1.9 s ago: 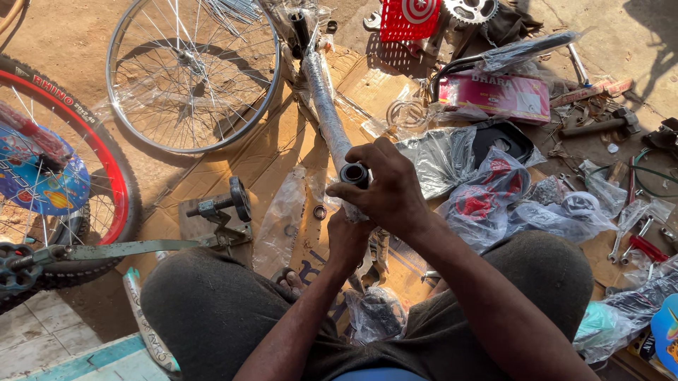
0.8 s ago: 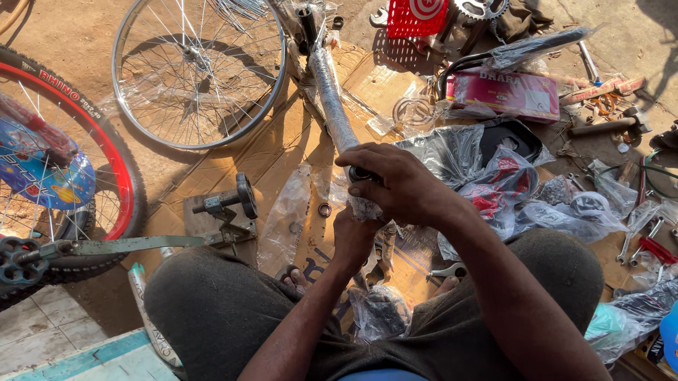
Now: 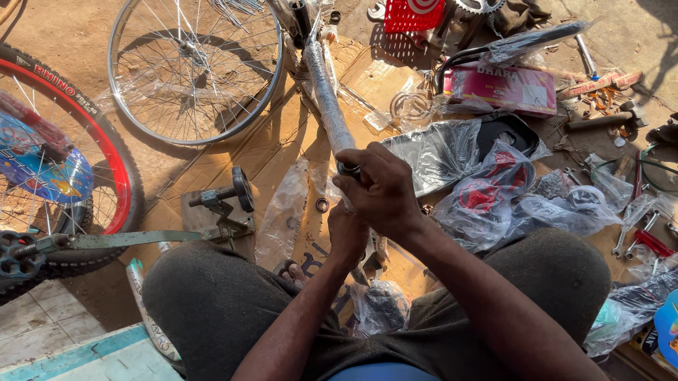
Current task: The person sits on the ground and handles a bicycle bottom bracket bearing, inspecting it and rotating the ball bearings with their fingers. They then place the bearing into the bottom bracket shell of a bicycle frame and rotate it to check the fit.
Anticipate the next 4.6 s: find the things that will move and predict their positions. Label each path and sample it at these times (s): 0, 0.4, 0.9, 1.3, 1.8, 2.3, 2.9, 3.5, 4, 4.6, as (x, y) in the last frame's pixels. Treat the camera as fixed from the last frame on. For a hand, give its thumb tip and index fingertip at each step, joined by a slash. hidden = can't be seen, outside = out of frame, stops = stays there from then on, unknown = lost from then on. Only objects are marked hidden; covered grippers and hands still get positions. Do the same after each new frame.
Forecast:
left hand: (369, 203)/(369, 204) (377, 204)/(375, 201) (386, 210)/(375, 203) (385, 212)/(377, 211) (385, 212)/(377, 208) (386, 211)/(379, 209) (386, 211)/(380, 206) (382, 208)/(376, 205) (385, 206)/(376, 203) (392, 206)/(374, 210)
right hand: (339, 183)/(343, 159) (340, 184)/(325, 173) (353, 183)/(339, 151) (350, 187)/(331, 158) (351, 188)/(359, 149) (346, 182)/(359, 158) (342, 182)/(351, 141) (345, 185)/(336, 155) (352, 183)/(336, 146) (349, 188)/(327, 160)

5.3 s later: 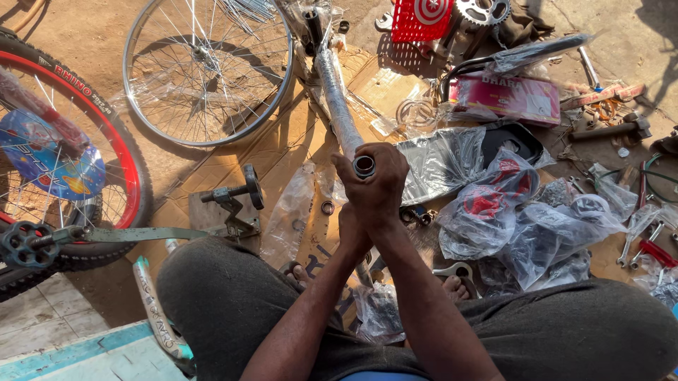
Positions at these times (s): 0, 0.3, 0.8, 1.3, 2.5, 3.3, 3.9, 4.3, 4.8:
black metal bearing ring: (364, 166) (370, 163) (370, 151) (361, 153) (369, 160) stops
left hand: (387, 212)/(376, 208) (396, 204)/(384, 200) (394, 202)/(381, 202) (389, 199)/(382, 204) (393, 208)/(381, 205) (396, 204)/(387, 204) (397, 203)/(389, 199) (391, 196)/(386, 199) (389, 195)/(382, 202)
right hand: (335, 161)/(358, 153) (364, 176)/(357, 150) (349, 167)/(365, 136) (333, 164)/(356, 119) (362, 176)/(369, 128) (345, 171)/(362, 132) (354, 167)/(372, 132) (348, 160)/(368, 136) (351, 160)/(372, 138)

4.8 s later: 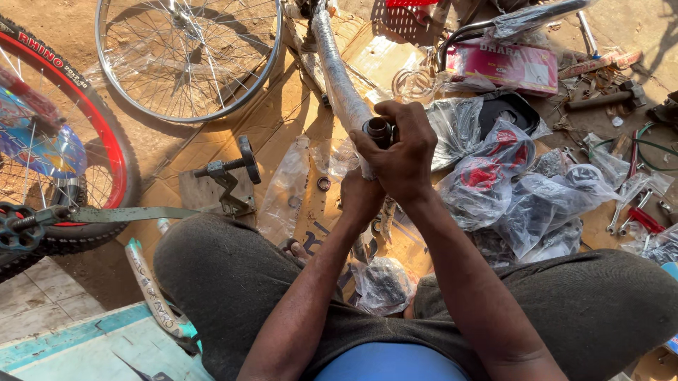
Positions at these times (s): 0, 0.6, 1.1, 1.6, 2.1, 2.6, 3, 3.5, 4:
left hand: (393, 172)/(385, 180) (405, 181)/(393, 173) (405, 183)/(391, 183) (400, 177)/(389, 183) (396, 176)/(387, 175) (409, 177)/(394, 177) (407, 179)/(393, 179) (403, 179)/(391, 179) (397, 175)/(386, 176)
right hand: (357, 134)/(379, 110) (369, 156)/(373, 111) (365, 150)/(379, 110) (349, 145)/(366, 109) (352, 126)/(372, 119) (389, 145)/(379, 114) (381, 143)/(382, 108) (365, 140)/(382, 111) (359, 144)/(372, 106)

